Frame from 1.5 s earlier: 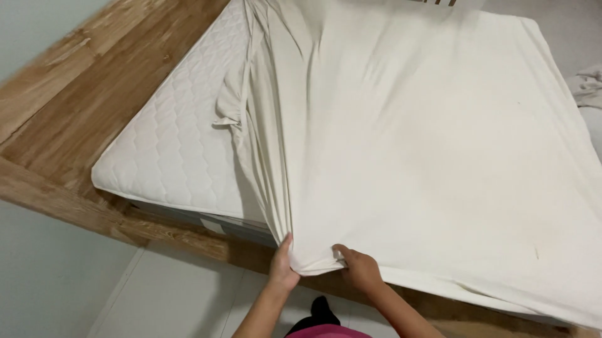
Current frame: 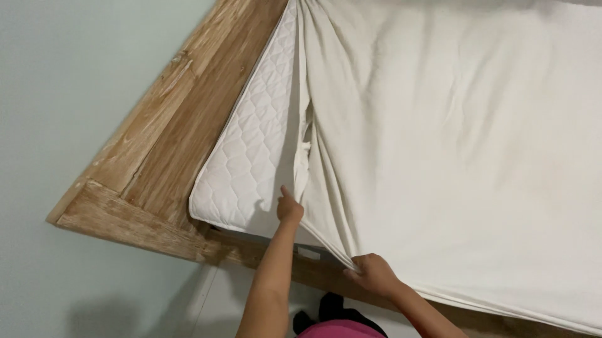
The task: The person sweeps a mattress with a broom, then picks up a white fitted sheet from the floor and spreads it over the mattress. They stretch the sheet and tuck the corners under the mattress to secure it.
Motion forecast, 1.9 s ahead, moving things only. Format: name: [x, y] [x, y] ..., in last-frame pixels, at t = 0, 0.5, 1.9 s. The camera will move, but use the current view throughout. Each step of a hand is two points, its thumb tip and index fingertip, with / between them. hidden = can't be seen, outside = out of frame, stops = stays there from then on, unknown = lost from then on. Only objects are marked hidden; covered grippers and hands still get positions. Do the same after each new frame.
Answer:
white fitted sheet: [447, 155] [433, 128] [371, 146]
left hand: [297, 204]/[282, 188] [282, 206]/[282, 191] [262, 226]/[270, 221]
right hand: [345, 271]/[355, 271] [318, 233]/[317, 218] [299, 260]/[294, 249]

